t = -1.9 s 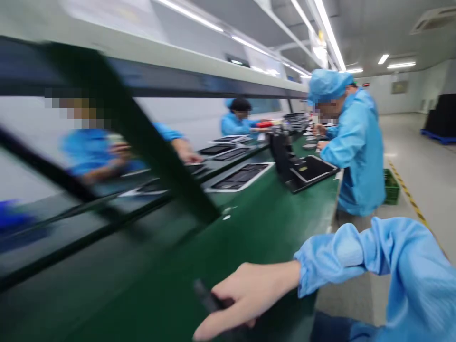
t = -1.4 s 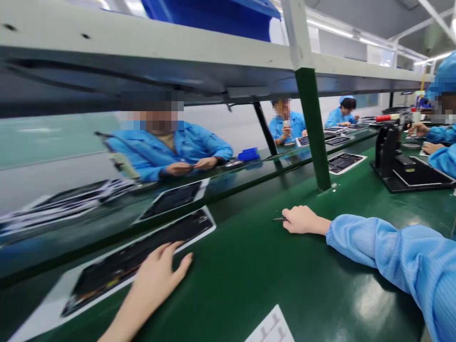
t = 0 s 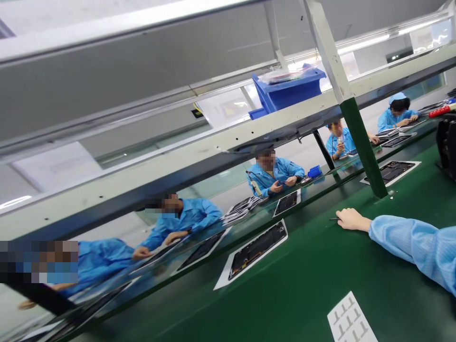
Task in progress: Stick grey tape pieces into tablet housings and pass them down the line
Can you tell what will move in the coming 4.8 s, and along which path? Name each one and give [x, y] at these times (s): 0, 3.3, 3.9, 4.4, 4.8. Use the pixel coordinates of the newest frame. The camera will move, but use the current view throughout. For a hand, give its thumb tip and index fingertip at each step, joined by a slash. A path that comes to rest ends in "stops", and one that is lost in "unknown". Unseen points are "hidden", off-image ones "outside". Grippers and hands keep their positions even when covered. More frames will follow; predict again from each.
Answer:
black tablet housing on white sheet: [390, 173] [365, 186] [357, 189] [354, 191] [340, 224]
right hand: [339, 224]/[338, 217] [347, 200]/[347, 195] [342, 204]/[343, 199] [333, 207]/[334, 201] [353, 232]/[354, 227]

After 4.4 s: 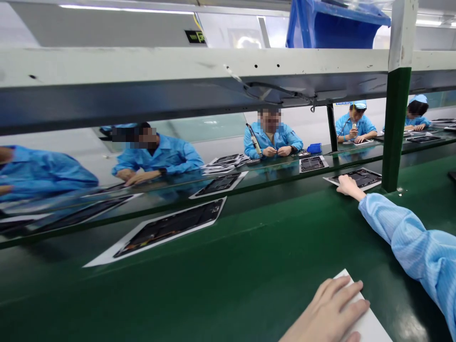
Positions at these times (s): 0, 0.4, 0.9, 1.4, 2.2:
black tweezers: hidden hidden outside [415, 290] [362, 305]
black tablet housing on white sheet: [358, 179] [343, 205] [403, 269] stops
left hand: [359, 340]/[366, 307] [355, 326]/[367, 294] outside/[375, 312] outside/[368, 292] outside/[364, 286]
right hand: [335, 188]/[336, 183] [362, 217]/[363, 213] outside [382, 265]/[411, 330] [354, 318]/[362, 324]

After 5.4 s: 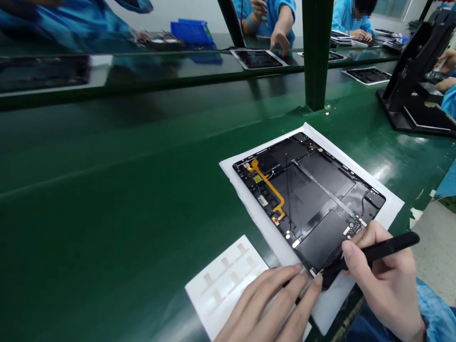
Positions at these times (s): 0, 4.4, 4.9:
black tweezers: [370, 254] [355, 248] [351, 246]
right hand: [342, 244]/[353, 276] [334, 254]/[336, 269] [327, 251]/[333, 273]

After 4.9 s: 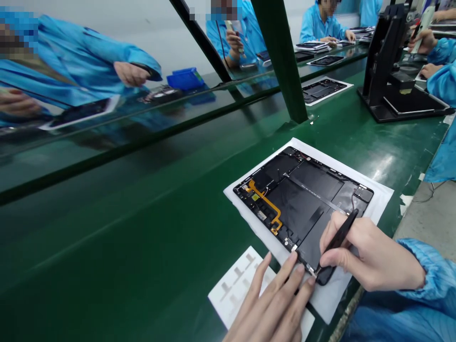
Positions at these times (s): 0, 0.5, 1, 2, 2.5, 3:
black tweezers: [338, 240] [345, 228] [344, 230] [334, 233] [333, 232] [353, 206]
right hand: [313, 249]/[325, 267] [325, 233]/[337, 249] [325, 233]/[334, 243] [316, 242]/[329, 251] [318, 239]/[330, 250] [337, 213]/[347, 220]

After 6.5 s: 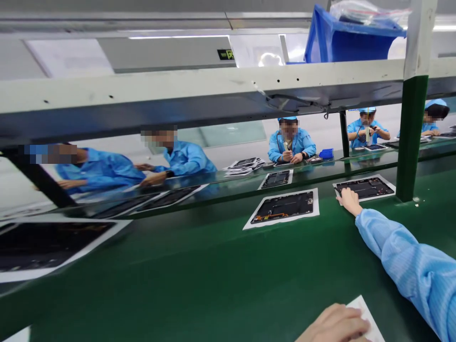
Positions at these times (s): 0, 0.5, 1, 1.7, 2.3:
black tweezers: hidden [336, 195] [345, 189] outside [408, 285]
black tablet housing on white sheet: hidden [364, 190] [342, 189] [426, 280] [443, 295]

